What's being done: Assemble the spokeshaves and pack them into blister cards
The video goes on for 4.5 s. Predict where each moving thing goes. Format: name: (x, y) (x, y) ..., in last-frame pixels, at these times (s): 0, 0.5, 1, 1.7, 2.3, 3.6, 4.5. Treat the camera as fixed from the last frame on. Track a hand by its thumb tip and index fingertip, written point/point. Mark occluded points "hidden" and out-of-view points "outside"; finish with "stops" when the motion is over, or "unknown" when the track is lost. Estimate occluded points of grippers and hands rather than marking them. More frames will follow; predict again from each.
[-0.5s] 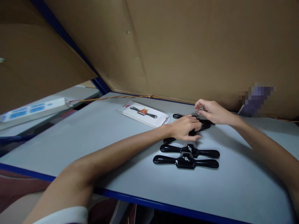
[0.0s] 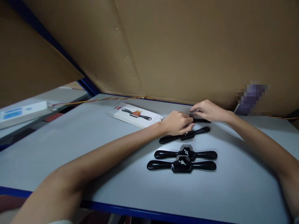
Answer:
left hand: (194, 125)/(186, 128) (187, 109)/(186, 110) (187, 121)/(188, 116) stops
right hand: (195, 113)/(189, 116) (199, 111)/(197, 113) (192, 119)/(190, 121) (190, 117)/(186, 119) (192, 116)/(190, 118) (192, 117)/(189, 119) (191, 117)/(193, 119)

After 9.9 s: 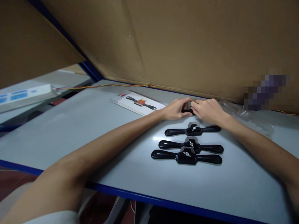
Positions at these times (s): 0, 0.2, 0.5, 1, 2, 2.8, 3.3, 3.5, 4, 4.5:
black spokeshave: (192, 110) (193, 110) (192, 109) (193, 110) (198, 111) (199, 113) (198, 104) (197, 99) (199, 105) (201, 100)
clear plastic blister: (245, 116) (245, 116) (245, 116) (245, 116) (245, 116) (219, 103) (196, 98) (196, 94) (200, 108) (204, 102)
left hand: (192, 115)/(193, 107) (193, 114)/(193, 107) (192, 114)/(193, 107) (192, 114)/(190, 109) (193, 113)/(198, 106) (188, 114)/(186, 113) (189, 100)/(189, 99) (186, 93)/(185, 93) (182, 87)/(179, 83) (163, 107)/(160, 102)
right hand: (193, 107)/(193, 107) (196, 107)/(196, 109) (194, 111)/(194, 111) (193, 104)/(194, 107) (201, 105)/(205, 104) (220, 111)/(222, 102) (203, 120)/(203, 96) (209, 114)/(206, 99) (211, 111)/(208, 106) (219, 105)/(217, 100)

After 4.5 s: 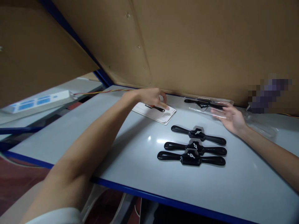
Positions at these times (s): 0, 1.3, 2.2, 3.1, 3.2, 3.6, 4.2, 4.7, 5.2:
black spokeshave: (204, 103) (203, 103) (202, 104) (196, 106) (196, 106) (193, 107) (190, 104) stops
black spokeshave: (198, 134) (198, 134) (198, 134) (198, 134) (198, 134) (198, 134) (197, 134) (199, 126) (194, 114)
white and yellow backing card: (150, 106) (154, 97) (170, 101) (204, 106) (204, 105) (191, 106) stops
clear plastic blister: (206, 106) (205, 105) (206, 107) (207, 109) (206, 108) (192, 106) (190, 104) stops
clear plastic blister: (257, 126) (257, 126) (257, 126) (257, 126) (257, 126) (246, 122) (225, 106) (199, 119) (195, 116)
left hand: (167, 110)/(165, 105) (174, 100)/(172, 91) (191, 107)/(186, 95) (217, 109)/(221, 104) (218, 111)/(220, 104) (200, 115)/(209, 102) (181, 133)/(182, 128) (183, 119)/(184, 117) (177, 104)/(171, 98)
right hand: (221, 108)/(220, 104) (221, 106)/(220, 103) (218, 106)/(217, 104) (215, 112)/(216, 105) (215, 110)/(216, 106) (216, 116)/(214, 107) (227, 114)/(230, 98) (210, 139)/(201, 115) (212, 123)/(207, 116)

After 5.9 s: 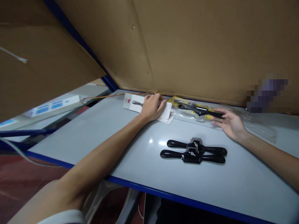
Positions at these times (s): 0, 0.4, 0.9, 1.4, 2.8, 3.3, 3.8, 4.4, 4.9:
black spokeshave: (200, 111) (199, 113) (200, 114) (200, 113) (204, 115) (213, 116) (200, 115) (189, 114) (189, 115)
white and yellow backing card: (147, 106) (145, 107) (149, 110) (147, 110) (176, 114) (182, 115) (199, 114) (187, 115) (189, 117)
white and yellow backing card: (164, 118) (164, 118) (164, 118) (164, 118) (164, 118) (164, 118) (164, 118) (164, 118) (138, 107)
clear plastic blister: (200, 113) (199, 116) (200, 115) (200, 115) (207, 117) (214, 119) (202, 116) (189, 114) (189, 115)
clear plastic blister: (255, 126) (255, 126) (255, 126) (255, 126) (255, 126) (255, 126) (255, 126) (255, 126) (248, 119)
left hand: (164, 101)/(163, 101) (167, 102)/(162, 97) (171, 108)/(167, 105) (172, 106)/(166, 107) (202, 115)/(190, 109) (210, 113)/(199, 113) (230, 106)/(226, 107) (164, 103)/(165, 102) (159, 102)/(159, 103)
right hand: (221, 117)/(215, 110) (220, 115)/(215, 111) (220, 115)/(216, 111) (221, 114)/(217, 110) (213, 114)/(211, 112) (212, 120)/(209, 112) (211, 124)/(211, 114) (201, 134)/(195, 121) (242, 120)/(246, 113)

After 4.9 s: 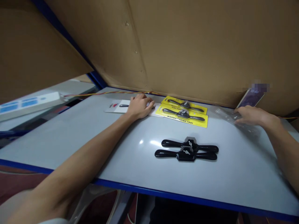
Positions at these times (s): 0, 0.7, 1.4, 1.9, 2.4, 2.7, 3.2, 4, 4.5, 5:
black spokeshave: (190, 146) (190, 145) (198, 131) (205, 127) (206, 132) stops
white and yellow backing card: (132, 106) (118, 107) (137, 107) (156, 112) (162, 116) (163, 116) (159, 116) (159, 118) (156, 119) (164, 119)
clear plastic blister: (237, 119) (186, 143) (196, 130) (206, 130) (206, 135) (208, 134) stops
left hand: (153, 102)/(153, 103) (142, 95)/(139, 101) (163, 105)/(161, 91) (170, 112)/(170, 104) (172, 113)/(171, 109) (173, 114)/(172, 110) (171, 114)/(168, 111) (175, 115)/(172, 111) (175, 115)/(173, 112) (181, 118)/(180, 112)
right hand: (232, 120)/(236, 114) (202, 150)/(186, 138) (208, 134)/(195, 123) (209, 132)/(200, 130) (208, 132)/(203, 134) (207, 127)/(206, 131) (206, 130)/(205, 129) stops

